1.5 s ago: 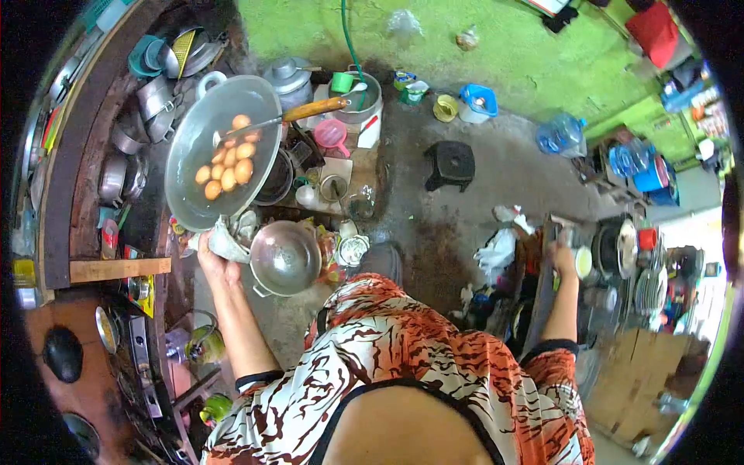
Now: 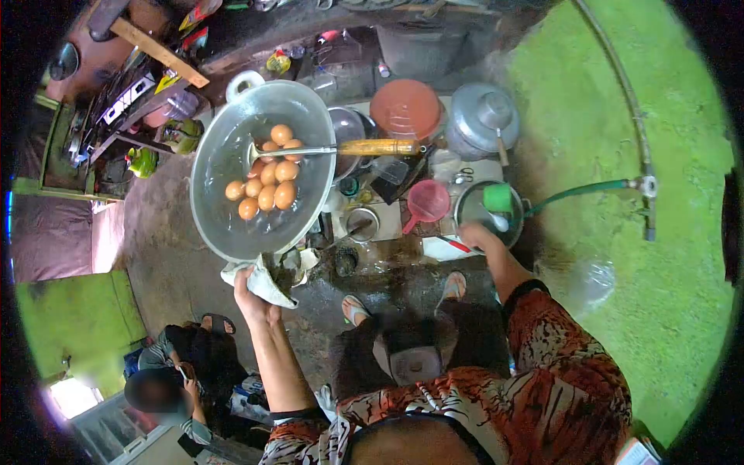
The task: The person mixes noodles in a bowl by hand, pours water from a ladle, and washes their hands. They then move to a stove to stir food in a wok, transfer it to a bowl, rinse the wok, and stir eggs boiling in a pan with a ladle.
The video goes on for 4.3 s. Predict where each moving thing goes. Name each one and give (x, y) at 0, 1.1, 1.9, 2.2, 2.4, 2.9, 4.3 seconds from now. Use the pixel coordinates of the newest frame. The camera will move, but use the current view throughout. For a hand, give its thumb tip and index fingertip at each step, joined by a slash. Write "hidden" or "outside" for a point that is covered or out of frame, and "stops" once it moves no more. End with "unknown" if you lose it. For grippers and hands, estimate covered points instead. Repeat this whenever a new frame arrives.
large metal wok with eggs: (264, 170) (294, 240) (302, 259) (296, 249) (293, 244) (291, 240) (296, 261)
whitish cloth: (267, 280) (295, 293) (302, 307) (297, 308) (296, 305) (294, 303) (293, 314)
metal ladle with wooden handle: (335, 149) (332, 219) (344, 243) (337, 228) (329, 220) (319, 214) (329, 232)
round steel bowl: (348, 139) (390, 181) (396, 260) (399, 242) (399, 229) stops
green plastic dipper: (498, 198) (498, 198) (498, 198) (498, 198) (498, 198) (498, 198) (450, 201)
left hand: (250, 268)/(254, 252) (284, 287)/(285, 282) (290, 302)/(292, 297) (284, 303)/(288, 295) (282, 301)/(288, 292) (282, 297)/(286, 288) (282, 309)/(285, 303)
right hand: (459, 238)/(460, 235) (410, 175)/(409, 172) (418, 256)/(418, 251) (425, 246)/(425, 238) (424, 235)/(427, 238) (504, 216)/(490, 214) (446, 195)/(444, 193)

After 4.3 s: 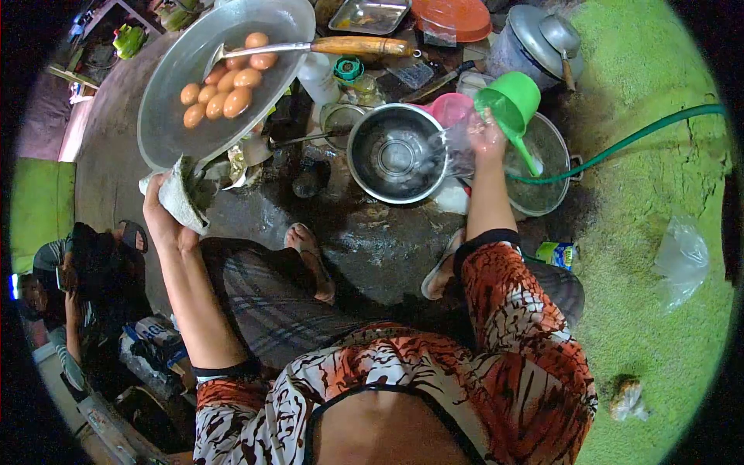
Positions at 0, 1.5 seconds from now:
large metal wok with eggs: (227, 84) (211, 87)
round steel bowl: (398, 153) (404, 107)
green plastic dipper: (509, 102) (546, 167)
left hand: (164, 175)/(174, 165) (159, 186)/(166, 178)
right hand: (491, 110)/(489, 107) (410, 134)/(408, 131)

